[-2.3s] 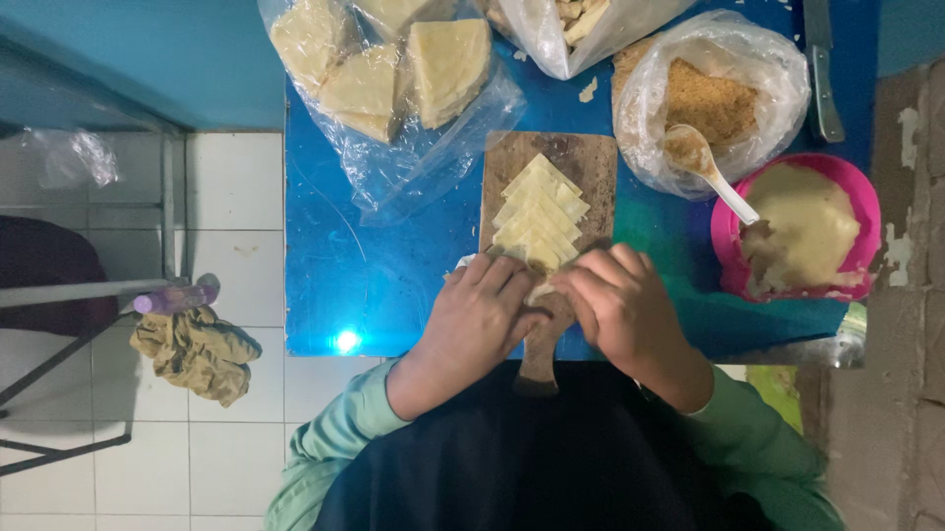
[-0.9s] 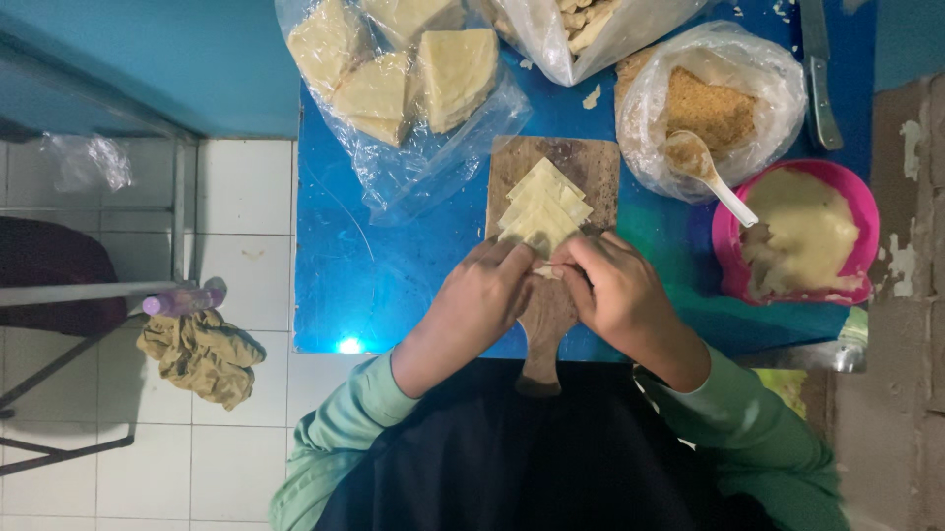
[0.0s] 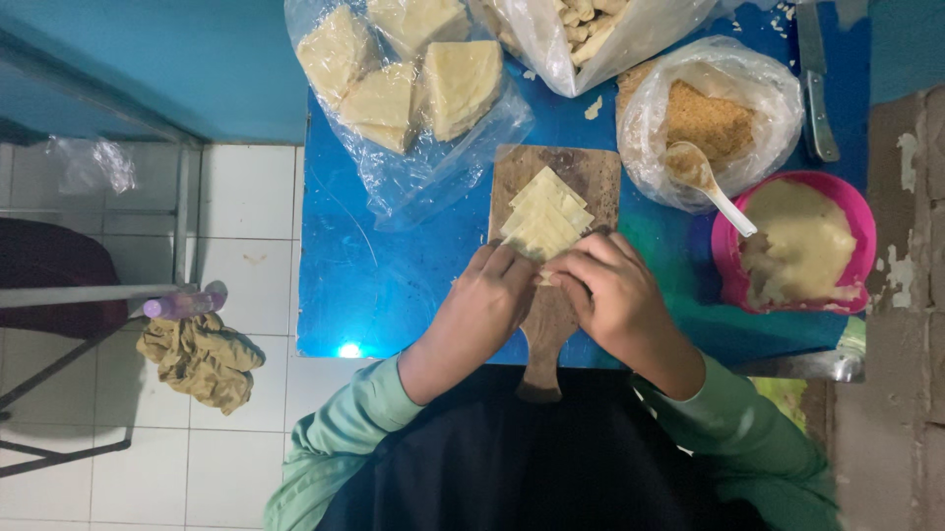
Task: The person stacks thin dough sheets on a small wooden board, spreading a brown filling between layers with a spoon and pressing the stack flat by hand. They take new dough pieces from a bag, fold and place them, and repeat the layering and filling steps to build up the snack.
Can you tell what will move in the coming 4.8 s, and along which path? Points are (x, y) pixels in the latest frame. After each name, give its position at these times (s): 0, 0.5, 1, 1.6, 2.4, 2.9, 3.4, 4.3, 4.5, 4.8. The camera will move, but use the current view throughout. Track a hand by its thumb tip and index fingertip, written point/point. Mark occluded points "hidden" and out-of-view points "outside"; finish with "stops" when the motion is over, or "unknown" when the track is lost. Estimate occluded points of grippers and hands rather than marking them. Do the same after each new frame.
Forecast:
white plastic spoon: (707, 186) (707, 186) (707, 186) (707, 186) (707, 186) (707, 186) (707, 186) (701, 159) (711, 156) (727, 146)
thin triangular dough sheet: (542, 265) (542, 264) (543, 264) (541, 261) (528, 254) (561, 291) hidden hidden hidden hidden
left hand: (530, 286)/(531, 270) (530, 279)/(536, 265) (534, 274)/(536, 260) (531, 273)/(531, 259) (515, 289)/(523, 278) (555, 311)/(562, 287) (562, 68)/(594, 11) (541, 304)/(541, 281) (515, 283)/(504, 268) (512, 281)/(500, 270)
right hand: (554, 277)/(555, 265) (556, 274)/(552, 266) (552, 272)/(550, 260) (553, 269)/(548, 255) (557, 237)/(561, 223) (584, 287)/(574, 262) (726, 222)/(755, 189) (742, 161)/(732, 153) (762, 159)/(755, 150) (770, 155)/(763, 148)

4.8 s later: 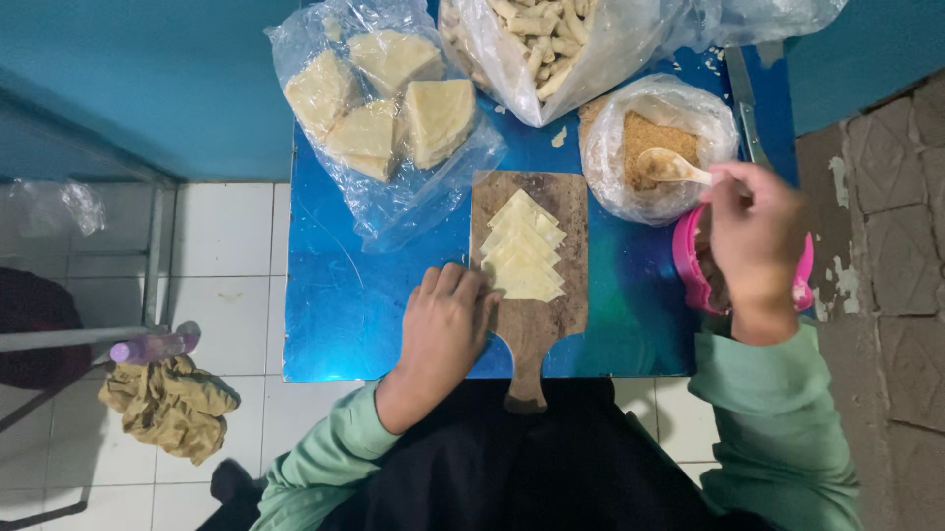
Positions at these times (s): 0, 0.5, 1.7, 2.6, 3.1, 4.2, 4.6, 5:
white plastic spoon: (679, 168) (676, 171) (553, 276) (664, 173) stops
thin triangular dough sheet: (523, 276) (523, 276) (523, 276) (523, 276) (523, 276) (500, 275) (502, 266) (504, 265)
small torn dough scrap: hidden hidden hidden (515, 291) (508, 296) (450, 291) (430, 289) (430, 289)
left hand: (495, 297)/(484, 287) (497, 294)/(487, 287) (465, 293)/(464, 281) (515, 320)/(504, 309) (502, 293)/(496, 262) (494, 292)/(479, 285) stops
right hand: (716, 175)/(710, 169) (713, 172)/(707, 165) (601, 294)/(586, 280) (523, 321)/(529, 276) (534, 311)/(526, 306) (522, 275)/(528, 268) (535, 290)/(537, 278) (544, 284)/(526, 270)

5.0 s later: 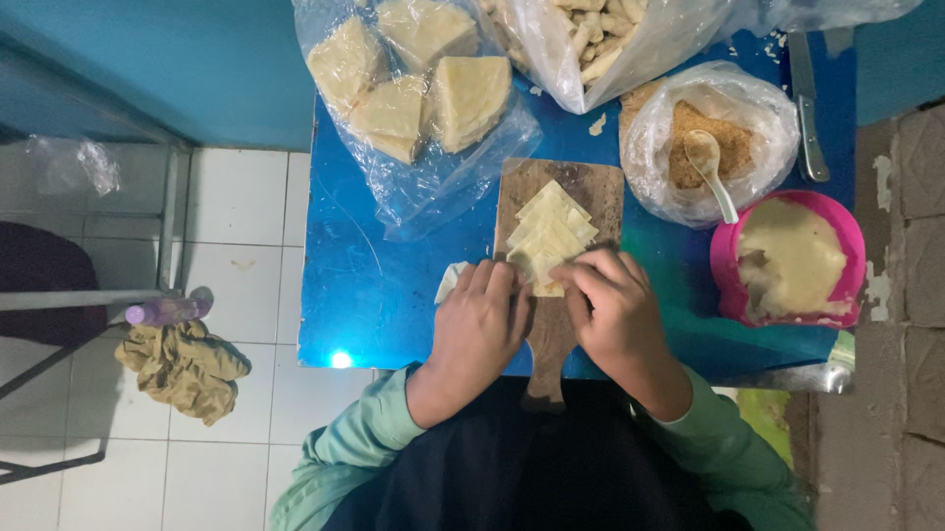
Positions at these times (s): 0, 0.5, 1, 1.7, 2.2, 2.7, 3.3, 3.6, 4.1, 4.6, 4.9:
thin triangular dough sheet: (542, 273) (547, 274) (565, 285) (560, 295) (553, 288) (552, 259) (551, 246) (547, 247) (546, 239) (544, 230) (542, 220)
left hand: (526, 291)/(511, 282) (535, 292)/(524, 272) (543, 290)/(541, 269) (534, 302)/(551, 280) (544, 285)/(545, 274) (539, 271)/(540, 265) (531, 270)/(542, 246) (538, 275)/(533, 258) (536, 259)/(541, 244) (538, 250)/(535, 243) (535, 252)/(529, 231)
right hand: (573, 284)/(556, 270) (573, 292)/(561, 273) (582, 297)/(589, 286) (573, 289)/(580, 277) (564, 287)/(563, 279) (565, 274)/(557, 260) (558, 264)/(560, 256) (559, 271)/(556, 257) (558, 261)/(553, 248) (565, 257)/(552, 235) (566, 249)/(549, 217)

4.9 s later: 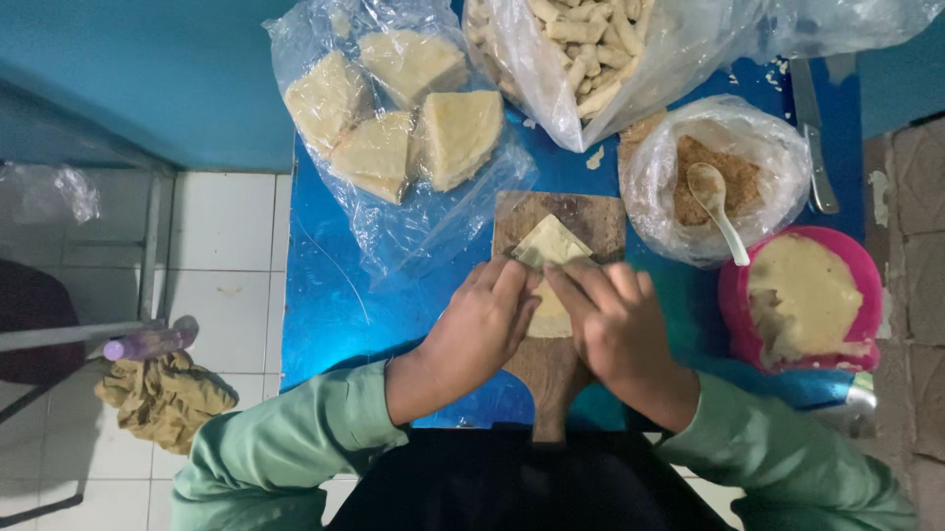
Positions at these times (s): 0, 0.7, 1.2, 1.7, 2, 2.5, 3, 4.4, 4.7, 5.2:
thin triangular dough sheet: (540, 277) (546, 323) (540, 321) (542, 324) (542, 317) (549, 303) (551, 302) (555, 300) (546, 295) (545, 306)
left hand: (533, 305)/(526, 282) (539, 338)/(543, 314) (537, 338)/(546, 314) (536, 336)/(546, 313) (538, 329)/(555, 304) (543, 315)/(554, 295) (542, 307)/(553, 291) (544, 308)/(563, 287) (536, 306)/(560, 286) (534, 309)/(557, 275)
right hand: (567, 300)/(548, 266) (609, 337)/(639, 290) (715, 342)/(750, 332) (720, 325)/(735, 313) (725, 305)/(745, 292) (667, 339)/(664, 303) (633, 321)/(566, 296) (617, 325)/(574, 306) (719, 336)/(745, 300) (744, 368)/(756, 347)

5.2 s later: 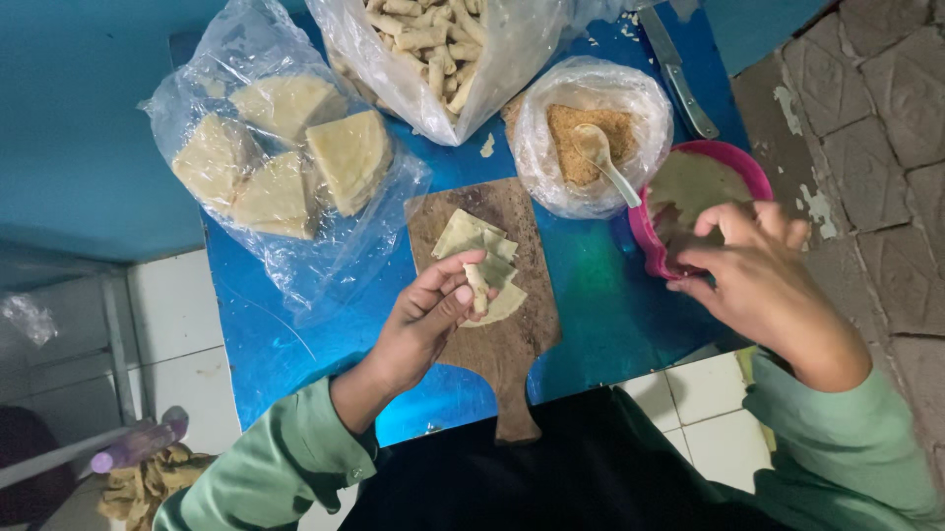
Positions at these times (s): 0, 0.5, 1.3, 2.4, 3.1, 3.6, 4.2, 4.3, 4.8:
white plastic spoon: (605, 162) (605, 162) (605, 162) (605, 162) (605, 162) (605, 162) (605, 162) (605, 162) (600, 136)
thin triangular dough sheet: (477, 288) (485, 291) (488, 282) (493, 299) (451, 244) hidden hidden hidden hidden
left hand: (466, 293)/(482, 256) (481, 302)/(489, 256) (482, 296)/(482, 239) (488, 308)/(494, 242) (456, 256)/(442, 212) unknown
right hand: (681, 294)/(686, 271) (625, 305)/(614, 270) (552, 289)/(506, 283) (553, 279)/(496, 294) (551, 288)/(502, 267) (537, 294)/(500, 274) (554, 309)/(514, 289) (578, 278)/(565, 263) (614, 142)/(618, 130)

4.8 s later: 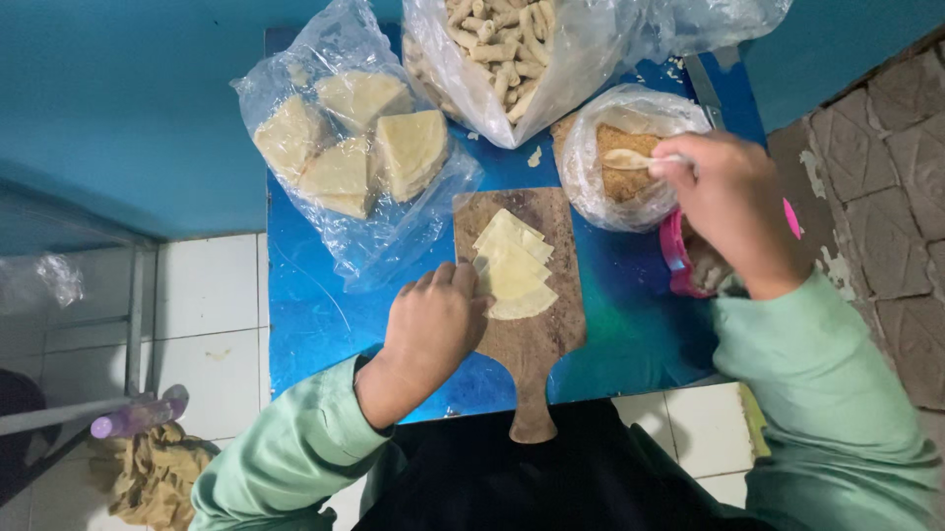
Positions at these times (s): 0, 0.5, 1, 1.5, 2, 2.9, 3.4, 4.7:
white plastic spoon: (642, 159) (642, 146) (598, 248) (539, 288) (655, 164) stops
left hand: (486, 304)/(466, 282) (482, 299)/(470, 284) (481, 303)/(467, 292) (449, 319)/(438, 298) (426, 309)/(426, 300) (488, 284)/(484, 273) (486, 303)/(471, 292) (506, 290)/(504, 269)
right hand: (656, 164)/(662, 153) (673, 140)/(665, 139) (644, 240)/(631, 232) (607, 310)/(570, 293) (686, 204)/(677, 169) (531, 283)/(530, 273) (523, 286)/(517, 264) (548, 278)/(552, 267)

